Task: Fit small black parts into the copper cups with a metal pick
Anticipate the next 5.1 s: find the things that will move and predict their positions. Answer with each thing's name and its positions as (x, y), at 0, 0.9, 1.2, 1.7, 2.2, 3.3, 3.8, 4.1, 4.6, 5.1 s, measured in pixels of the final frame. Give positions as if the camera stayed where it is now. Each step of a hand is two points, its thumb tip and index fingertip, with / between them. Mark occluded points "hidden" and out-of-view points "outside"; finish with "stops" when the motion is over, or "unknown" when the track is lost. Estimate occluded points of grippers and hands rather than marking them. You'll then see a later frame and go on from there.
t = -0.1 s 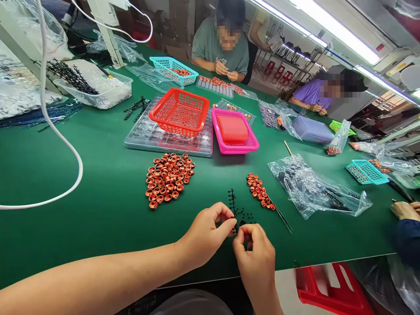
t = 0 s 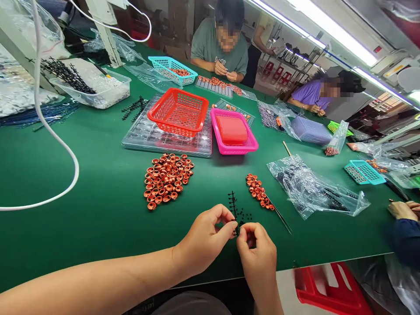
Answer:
black plastic sprue with small parts: (235, 215) (233, 210) (240, 218) (243, 236) (238, 233) (241, 239) (239, 240) (237, 242) (233, 255) (236, 239)
left hand: (237, 222)/(232, 225) (235, 220)/(231, 221) (235, 234)/(234, 232) (237, 236)/(241, 235) (244, 221)/(238, 219) (249, 245)/(241, 245) (240, 245)/(236, 248) (237, 246)/(234, 250) (242, 247)/(234, 245) (243, 238)/(235, 237)
right hand: (245, 230)/(243, 232) (250, 211)/(249, 214) (263, 208)/(258, 195) (252, 241)/(247, 238) (240, 245)/(238, 242) (247, 235)/(246, 238) (244, 238)/(243, 242) (244, 241)/(242, 243) (257, 221)/(255, 224) (253, 212)/(252, 215)

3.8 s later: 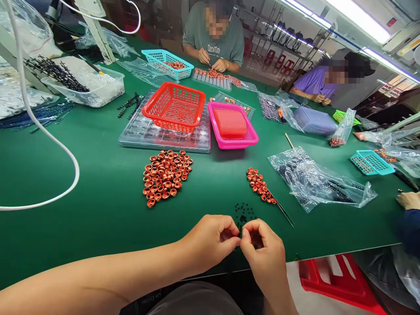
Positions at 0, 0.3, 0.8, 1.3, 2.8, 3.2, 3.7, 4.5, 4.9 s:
black plastic sprue with small parts: (240, 234) (238, 236) (233, 250) (236, 234) (239, 230) (238, 227) stops
left hand: (241, 240)/(237, 243) (238, 240)/(235, 244) (242, 242)/(235, 240) (243, 233)/(236, 232) (246, 232)/(239, 234) (243, 229)/(237, 235) (242, 226)/(236, 229) stops
right hand: (245, 233)/(244, 237) (245, 235)/(243, 238) (258, 215)/(256, 218) (254, 206)/(253, 210) (245, 230)/(242, 232) (247, 230)/(242, 232) (245, 227)/(239, 228) stops

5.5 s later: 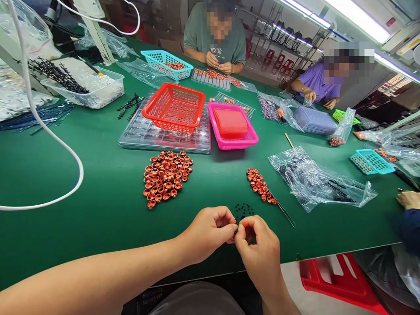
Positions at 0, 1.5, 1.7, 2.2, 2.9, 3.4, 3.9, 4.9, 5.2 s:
left hand: (239, 230)/(235, 231) (242, 223)/(237, 226) (242, 224)/(237, 226) (241, 223)/(235, 229) (242, 222)/(235, 228) (242, 225)/(237, 231) (241, 221)/(235, 227) stops
right hand: (243, 229)/(240, 233) (245, 226)/(243, 230) (243, 226)/(242, 231) (242, 228)/(238, 233) (242, 228)/(240, 233) (243, 227)/(241, 230) (259, 214)/(258, 219) (244, 232)/(243, 238) (242, 230)/(240, 235)

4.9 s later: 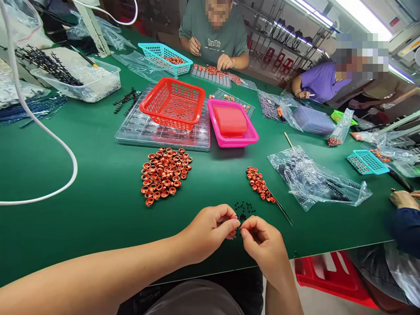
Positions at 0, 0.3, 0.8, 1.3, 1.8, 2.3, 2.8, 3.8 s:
right hand: (243, 231)/(243, 236) (241, 228)/(239, 233) (260, 216)/(260, 220) (256, 224)/(253, 227) (242, 235)/(242, 239) (245, 228)/(243, 233) (243, 227)/(238, 232) (268, 218)/(266, 222)

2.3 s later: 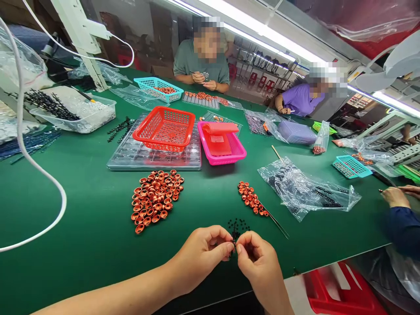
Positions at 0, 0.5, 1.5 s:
black plastic sprue with small parts: (234, 241) (231, 233) (228, 236)
left hand: (237, 246)/(234, 249) (233, 242)/(228, 247) (231, 238)/(227, 244)
right hand: (239, 246)/(238, 253) (237, 246)/(232, 252) (263, 232)/(261, 237)

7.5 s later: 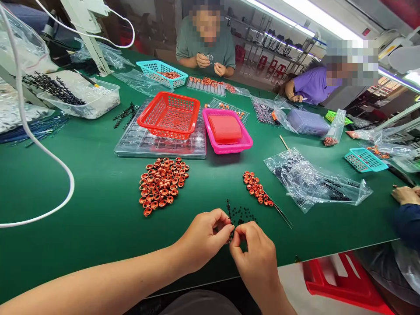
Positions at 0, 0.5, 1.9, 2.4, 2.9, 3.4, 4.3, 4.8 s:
black plastic sprue with small parts: (230, 219) (229, 221) (234, 223) (237, 217) (233, 212) (234, 214) (228, 203) (229, 204)
left hand: (235, 227)/(230, 232) (234, 229)/(232, 235) (236, 234)/(234, 237) (239, 235)/(235, 235) (235, 229)/(232, 232) (233, 229)/(230, 235) (231, 217)/(228, 220) (232, 216)/(230, 221)
right hand: (240, 234)/(237, 240) (255, 225)/(253, 227) (243, 247)/(243, 250) (243, 234)/(242, 240) (240, 232)/(236, 237) (241, 229)/(238, 233) (243, 206)/(242, 209) (242, 219)/(239, 223)

